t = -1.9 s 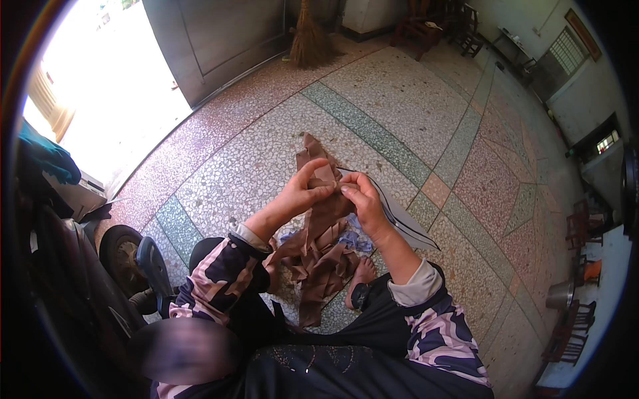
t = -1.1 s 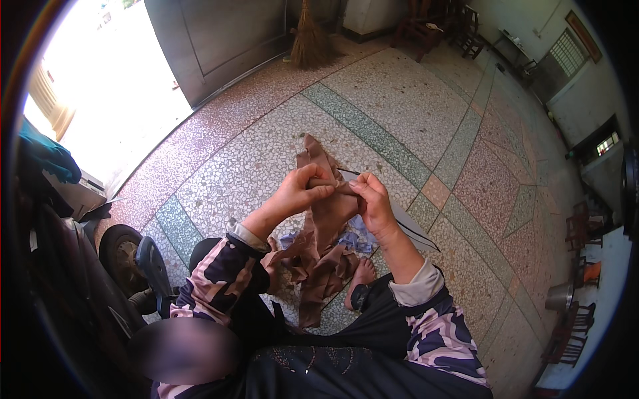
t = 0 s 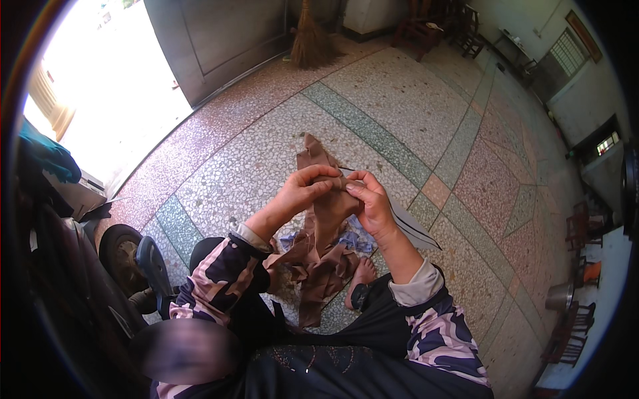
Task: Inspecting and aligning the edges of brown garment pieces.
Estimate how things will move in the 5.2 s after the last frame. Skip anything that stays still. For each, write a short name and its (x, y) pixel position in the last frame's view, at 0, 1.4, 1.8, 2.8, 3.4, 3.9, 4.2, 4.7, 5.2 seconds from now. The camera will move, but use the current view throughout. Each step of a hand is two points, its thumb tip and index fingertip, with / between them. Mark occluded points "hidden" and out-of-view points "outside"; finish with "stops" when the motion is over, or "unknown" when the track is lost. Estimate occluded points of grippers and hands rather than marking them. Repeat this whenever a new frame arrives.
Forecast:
brown fabric strip: (333, 203) (326, 190) (303, 199) (328, 204) (339, 213) (337, 216) (333, 215) stops
left hand: (331, 186)/(337, 173) (315, 167)/(312, 141) (294, 152)/(288, 122) (326, 179)/(326, 156) (324, 182)/(328, 161) (329, 184)/(329, 163) (326, 182)/(325, 159) (327, 180)/(328, 161) (328, 181)/(330, 165)
right hand: (352, 185)/(350, 178) (338, 209)/(327, 194) (324, 293)/(324, 281) (350, 189)/(351, 174) (350, 186)/(347, 172) (348, 192)/(346, 174) (351, 194)/(344, 175) (352, 185)/(347, 173) (352, 185)/(349, 178)

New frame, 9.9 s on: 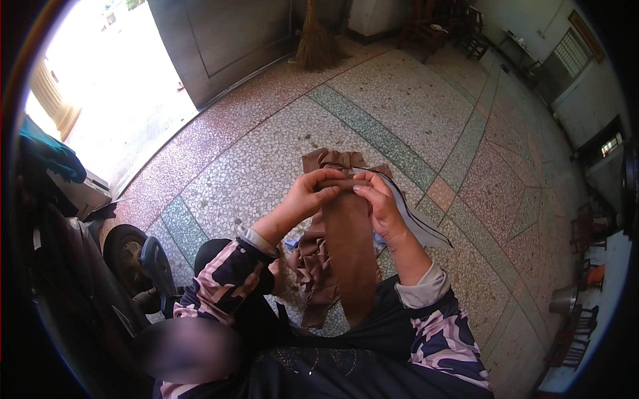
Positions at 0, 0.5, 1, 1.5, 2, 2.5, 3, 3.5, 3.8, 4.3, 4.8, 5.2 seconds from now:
brown fabric strip: (347, 217) (338, 212) (345, 212) (348, 212) (350, 213) (342, 208) (347, 208) (345, 214) (339, 210) (346, 204) (339, 208) (345, 210)
right hand: (359, 188)/(358, 178) (358, 189)/(358, 179) (358, 189)/(357, 178) (359, 186)/(358, 175) (362, 184)/(358, 176) (367, 186)/(364, 176) (372, 178)/(373, 171) (357, 188)/(356, 179) stops

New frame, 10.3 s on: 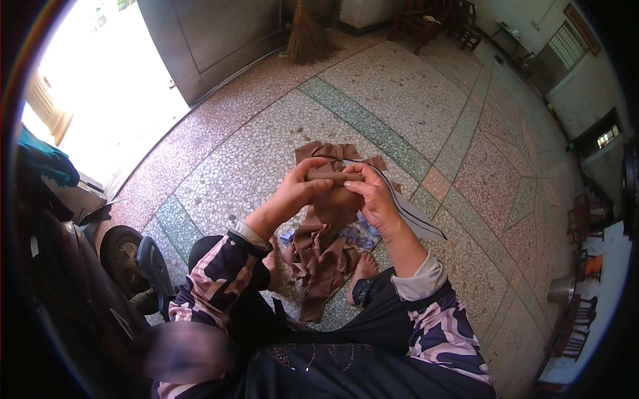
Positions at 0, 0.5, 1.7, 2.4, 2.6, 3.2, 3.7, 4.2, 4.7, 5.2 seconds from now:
brown fabric strip: (335, 196) (333, 196) (331, 184) (335, 187) (333, 186) (334, 186) (332, 190) (334, 183) (332, 185) (330, 173)
left hand: (327, 183)/(326, 162) (328, 185)/(325, 158) (316, 173)/(317, 158) (324, 183)/(327, 166) (325, 180)/(329, 165) (325, 187)/(327, 169) (330, 187)/(331, 172) (327, 182)/(323, 159) (331, 194)/(329, 152) (322, 176)/(318, 151)
right hand: (348, 183)/(347, 171) (347, 184)/(344, 174) (345, 187)/(343, 173) (346, 181)/(343, 165) (346, 185)/(343, 170) (351, 182)/(346, 172) (345, 187)/(345, 179) (359, 183)/(354, 171) (343, 181)/(345, 173) (363, 163)/(348, 165)

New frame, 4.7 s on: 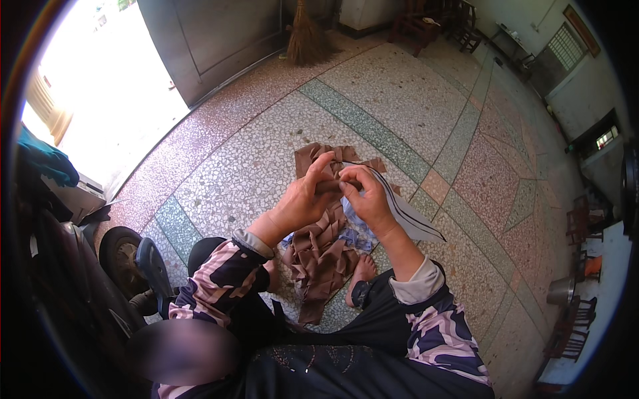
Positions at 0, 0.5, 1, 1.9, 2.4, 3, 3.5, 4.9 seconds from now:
brown fabric strip: (332, 188) (330, 175) (337, 187) (394, 197) (392, 205) (390, 204) (382, 209) hidden
white mesh bag with black zipper: (399, 209) (399, 209) (399, 209) (382, 210) (386, 208) (381, 204) (382, 205) (369, 200)
left hand: (332, 196)/(330, 155) (322, 178)/(318, 153) (331, 195)/(338, 180) (380, 201)/(371, 202) (377, 197)/(375, 200) (367, 203)/(371, 186) (370, 205)/(368, 184) (308, 144)/(311, 135)
right hand: (344, 183)/(346, 176) (363, 166)/(348, 168) (351, 179)/(342, 173) (391, 196)/(388, 191) (395, 211)/(392, 202) (386, 216)/(389, 196) (383, 215)/(380, 207) (318, 190)/(312, 187)

